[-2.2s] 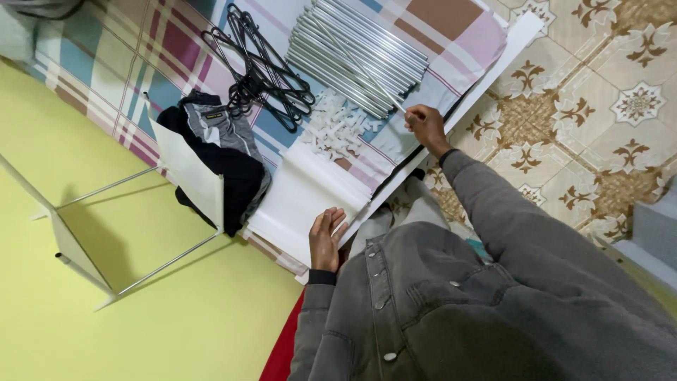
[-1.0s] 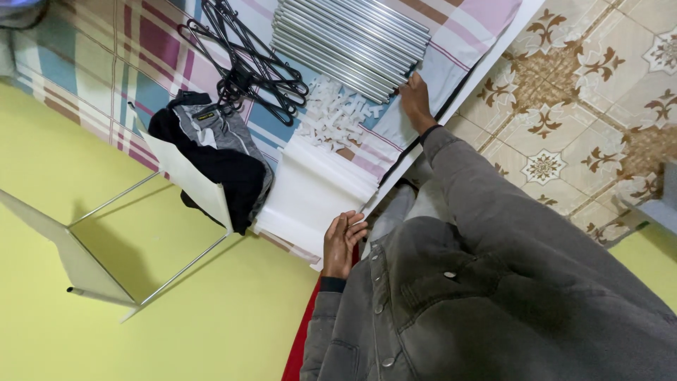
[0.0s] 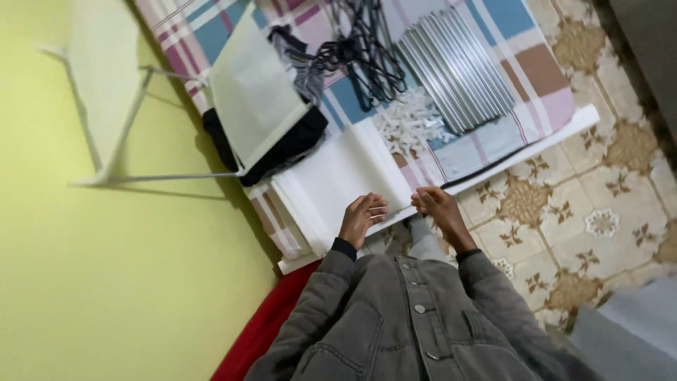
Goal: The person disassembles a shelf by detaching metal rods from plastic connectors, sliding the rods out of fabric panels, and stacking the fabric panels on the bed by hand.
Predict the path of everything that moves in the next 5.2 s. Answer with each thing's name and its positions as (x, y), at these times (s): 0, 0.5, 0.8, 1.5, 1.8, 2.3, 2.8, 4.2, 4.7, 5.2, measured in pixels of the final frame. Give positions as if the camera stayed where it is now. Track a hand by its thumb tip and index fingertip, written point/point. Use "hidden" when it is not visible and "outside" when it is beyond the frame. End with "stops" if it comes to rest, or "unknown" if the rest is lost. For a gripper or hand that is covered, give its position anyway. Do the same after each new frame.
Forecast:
metal shelf frame with fabric tier: (190, 106) (190, 106) (216, 126) (227, 128) (249, 186) (286, 197) (413, 220) (500, 297) (492, 272) (477, 223)
white fabric panel: (104, 69) (104, 69) (176, 66) (161, 56) (219, 95) (327, 128) (497, 191) (638, 295) (615, 295) (564, 259)
left hand: (369, 194)/(380, 197) (212, 190)/(213, 181) (172, 179)/(153, 178) (270, 157)/(269, 152) (344, 220)/(349, 214) (386, 305)/(409, 306) (438, 354)/(449, 350) (449, 305)/(466, 302) (474, 270)/(489, 268) (420, 259)/(439, 242)
right hand: (422, 192)/(418, 192) (362, 239)/(361, 234) (355, 255)/(355, 249) (381, 245)/(381, 238) (392, 241)/(390, 232) (458, 266)/(447, 249) (537, 365)/(516, 324) outside/(584, 373) outside outside/(600, 350)

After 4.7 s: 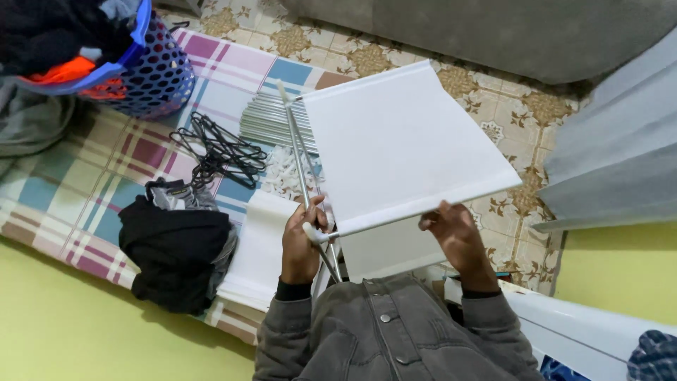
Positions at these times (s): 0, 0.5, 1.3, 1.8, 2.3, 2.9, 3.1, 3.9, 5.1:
metal shelf frame with fabric tier: (344, 201) (303, 181) (238, 222) (164, 250) (120, 280) (125, 281) (124, 286) stops
white fabric panel: (402, 146) (359, 154) (391, 152) (398, 156) (316, 207) (285, 266) (281, 276) (264, 280) (267, 283)
left hand: (309, 205)/(324, 197) (255, 227)/(270, 208) (164, 303)/(178, 278) (106, 357)/(116, 327) (98, 380)/(98, 354) (89, 379)/(89, 353) (79, 378)/(79, 352) outside/(110, 374) outside/(136, 353)
right hand: (444, 205)/(430, 222) (453, 181)/(438, 184) (464, 151)/(460, 158) (448, 149)/(442, 146) (352, 190)/(347, 185) (312, 250)/(310, 244) (312, 258)/(310, 253) (287, 271)/(287, 265) (289, 274)/(289, 267)

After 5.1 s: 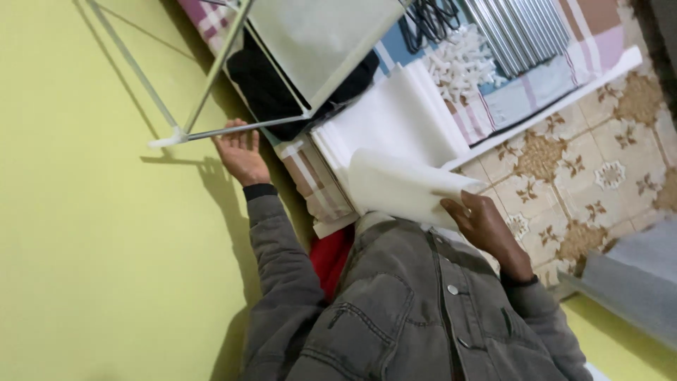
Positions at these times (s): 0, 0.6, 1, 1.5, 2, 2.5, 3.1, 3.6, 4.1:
metal shelf frame with fabric tier: (259, 58) (255, 37) stops
white fabric panel: (410, 188) (402, 193) (399, 188) (458, 157) (500, 135) (454, 162) (387, 144) (400, 128) (393, 123)
left hand: (210, 140)/(229, 125) (241, 137)/(255, 128) (309, 138)/(324, 139) (387, 143)/(387, 167) (475, 179)/(486, 179) (438, 198)/(430, 191) (346, 196)/(344, 194) (361, 174)/(353, 173) (357, 159)/(341, 163)
right hand: (445, 204)/(443, 196) (444, 205)/(440, 195) (442, 198)/(438, 189) (503, 188)/(498, 176) (527, 194)/(513, 183) (524, 195)/(506, 184) (438, 177)/(436, 169) (467, 162)/(467, 163) (464, 137)/(479, 132)

